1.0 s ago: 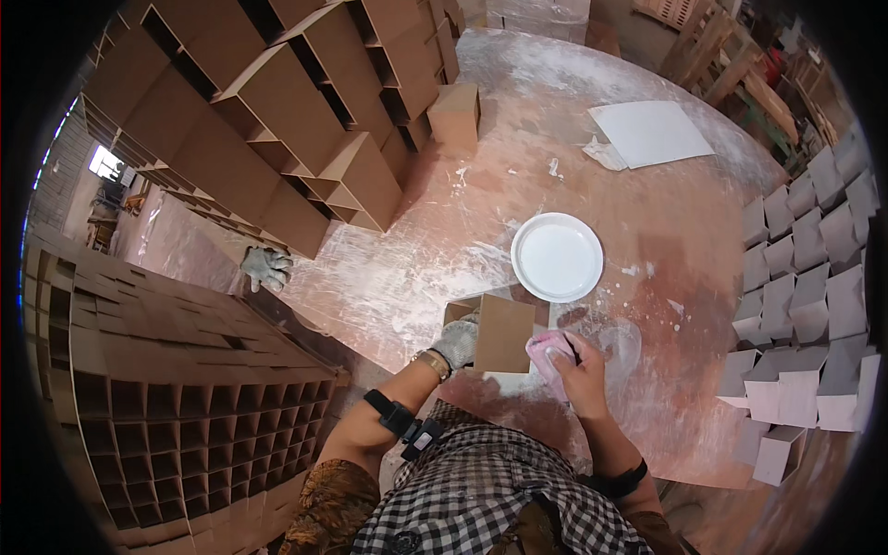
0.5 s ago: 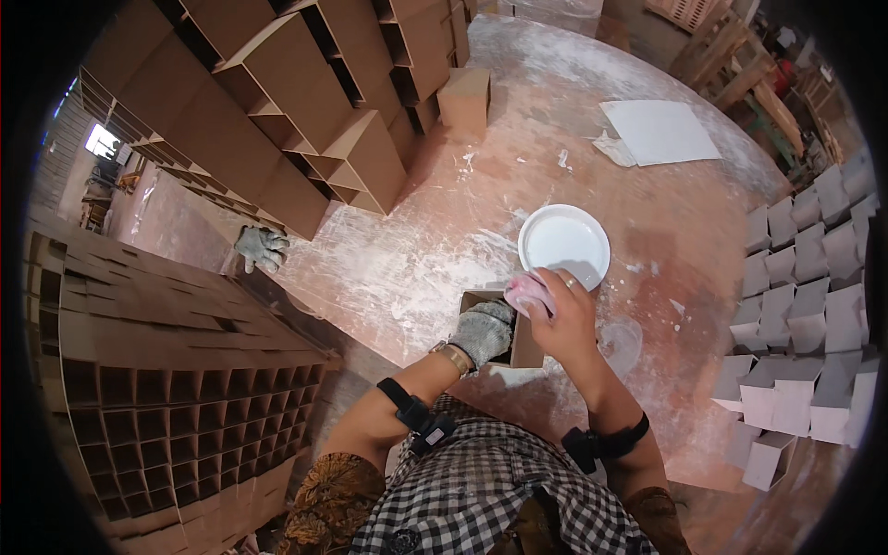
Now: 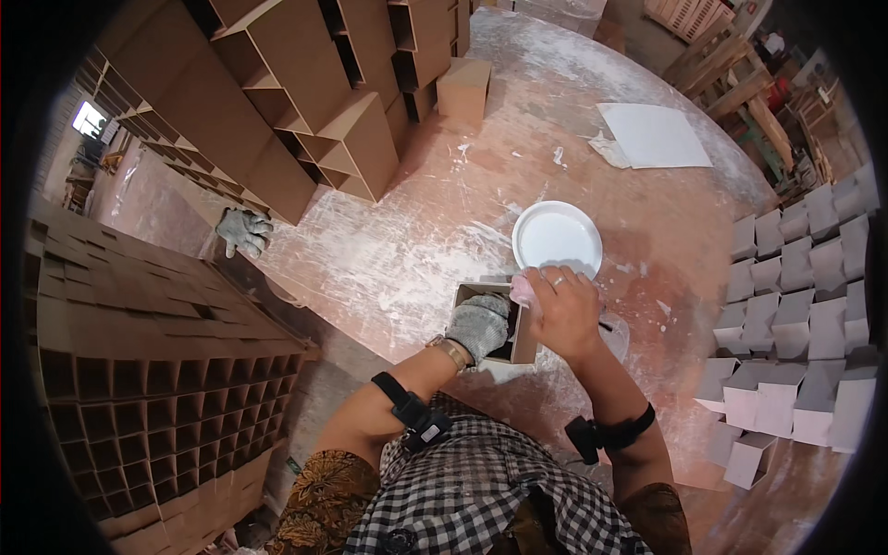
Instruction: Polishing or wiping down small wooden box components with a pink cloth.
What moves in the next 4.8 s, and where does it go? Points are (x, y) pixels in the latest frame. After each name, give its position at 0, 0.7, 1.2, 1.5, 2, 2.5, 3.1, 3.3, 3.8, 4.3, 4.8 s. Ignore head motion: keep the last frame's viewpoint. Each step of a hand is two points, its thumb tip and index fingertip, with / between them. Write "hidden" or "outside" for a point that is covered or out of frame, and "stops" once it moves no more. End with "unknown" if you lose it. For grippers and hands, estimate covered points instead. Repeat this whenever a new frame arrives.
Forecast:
small open wooden box: (495, 323) (511, 322) (511, 324) (507, 325) (521, 330) (518, 331) (502, 325) (484, 316) (501, 322) stops
pink cloth: (524, 289) (543, 352) (521, 374) (540, 302) (554, 321) (562, 310) (585, 387) (585, 383) (539, 343) (531, 362) (545, 346)
left hand: (504, 325)/(501, 314) (519, 329)/(512, 319) (523, 332)/(515, 321) (524, 326)/(518, 318) (532, 334)/(526, 328) (526, 330)/(521, 326) (517, 331)/(509, 323) (480, 325)/(473, 312) (490, 343)/(491, 327) (492, 347)/(494, 329) (496, 347)/(499, 325)
right hand: (535, 318)/(528, 284) (533, 370)/(517, 354) (541, 391)/(524, 363) (550, 321)/(545, 290) (566, 346)/(558, 321) (574, 336)/(568, 315) (586, 392)/(589, 371) (608, 371)/(590, 358) (540, 344)/(544, 326) (537, 365)/(540, 347) (546, 348)/(546, 329)

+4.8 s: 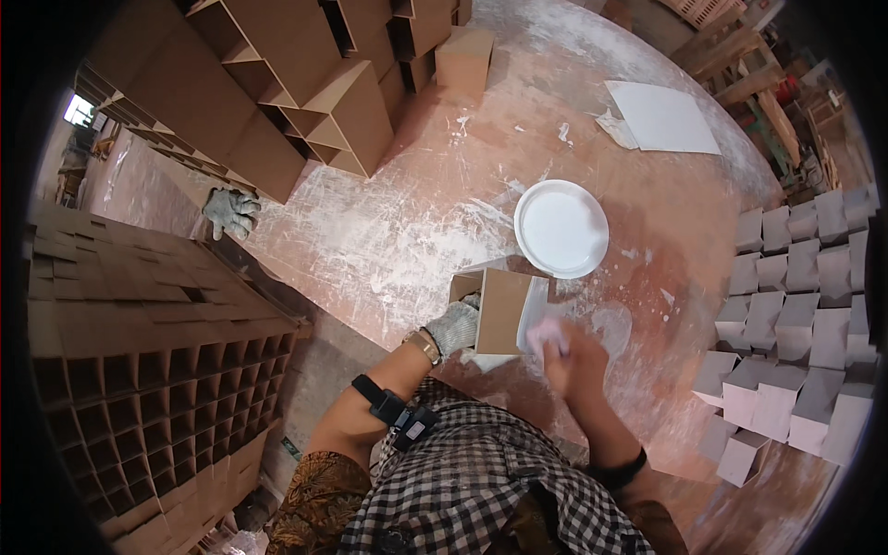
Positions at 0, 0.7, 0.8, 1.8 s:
pink cloth: (547, 336) (528, 286) (529, 271) (508, 346)
left hand: (494, 332)/(498, 308) (501, 332)/(507, 308) (505, 330)/(512, 306) (515, 324)/(524, 305)
right hand: (548, 338)/(549, 317) (524, 321)/(521, 303) (530, 291)/(527, 274) (514, 351)/(515, 331)

